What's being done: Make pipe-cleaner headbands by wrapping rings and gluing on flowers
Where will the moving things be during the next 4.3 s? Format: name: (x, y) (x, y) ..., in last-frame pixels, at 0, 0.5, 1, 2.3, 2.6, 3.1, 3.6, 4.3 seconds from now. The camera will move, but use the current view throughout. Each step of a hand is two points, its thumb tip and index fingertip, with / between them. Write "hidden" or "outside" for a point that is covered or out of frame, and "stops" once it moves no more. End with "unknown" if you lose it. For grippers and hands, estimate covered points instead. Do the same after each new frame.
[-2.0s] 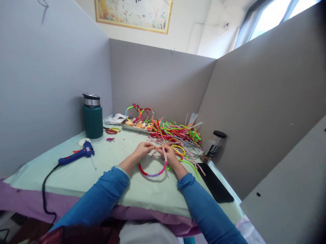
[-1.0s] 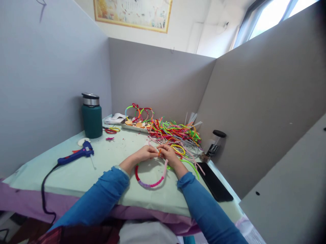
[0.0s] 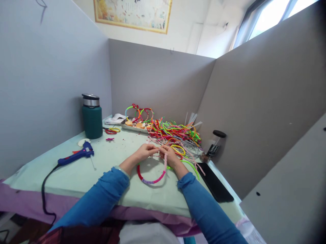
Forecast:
multicolored pipe-cleaner headband: (149, 183) (150, 177) (148, 180) (148, 181) (147, 183) (149, 180) stops

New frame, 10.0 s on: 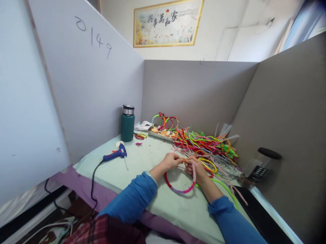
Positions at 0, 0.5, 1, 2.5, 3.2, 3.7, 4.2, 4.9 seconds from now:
multicolored pipe-cleaner headband: (175, 190) (175, 191) (180, 167) (183, 148) (184, 150) (182, 150) (179, 134) (180, 135)
left hand: (183, 160)/(181, 165) (184, 159)/(181, 164) (179, 150)/(182, 153) (177, 148)/(179, 151) (181, 151)/(181, 154) (181, 156)/(178, 160) (173, 143)/(173, 146) (173, 144)/(173, 146)
right hand: (186, 161)/(189, 162) (186, 159)/(188, 160) (201, 153)/(202, 154) (195, 151)/(193, 155) (187, 158)/(186, 159) (187, 157)/(187, 164) (181, 165)/(182, 163) (188, 154)/(186, 160)

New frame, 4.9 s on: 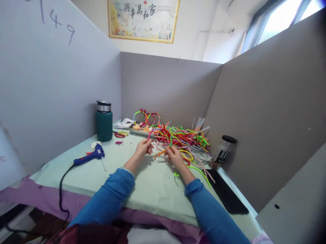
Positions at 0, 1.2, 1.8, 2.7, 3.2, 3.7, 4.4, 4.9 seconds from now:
multicolored pipe-cleaner headband: (160, 129) (160, 132) (160, 136) (157, 152) (157, 156) stops
left hand: (153, 139)/(154, 142) (159, 145)/(158, 146) (154, 138)/(155, 139) (158, 151)/(156, 154) (158, 156)/(155, 160) stops
right hand: (167, 148)/(166, 153) (166, 149)/(165, 154) (169, 148)/(168, 154) (169, 149)/(168, 152) (167, 151)/(167, 151) (174, 146)/(173, 147) (183, 152)/(181, 148) (185, 155)/(185, 153)

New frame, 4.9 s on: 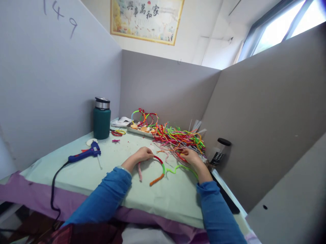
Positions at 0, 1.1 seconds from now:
multicolored pipe-cleaner headband: (154, 156) (154, 146)
left hand: (155, 156)/(153, 158) (155, 146)/(151, 149)
right hand: (181, 156)/(182, 154) (165, 149)/(163, 154)

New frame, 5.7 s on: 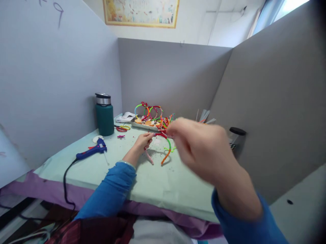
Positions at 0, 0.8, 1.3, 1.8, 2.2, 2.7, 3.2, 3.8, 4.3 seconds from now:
green pipe cleaner: hidden hidden (176, 106) (160, 141) (160, 139) (166, 141) (167, 142) stops
right hand: (180, 134)/(172, 138) (167, 124)/(168, 125) (172, 111)/(171, 115) (163, 145)/(162, 150) (169, 141)/(167, 148) (180, 135)/(177, 142) (183, 134)/(179, 138) (167, 142)/(172, 130) (165, 144)/(165, 146)

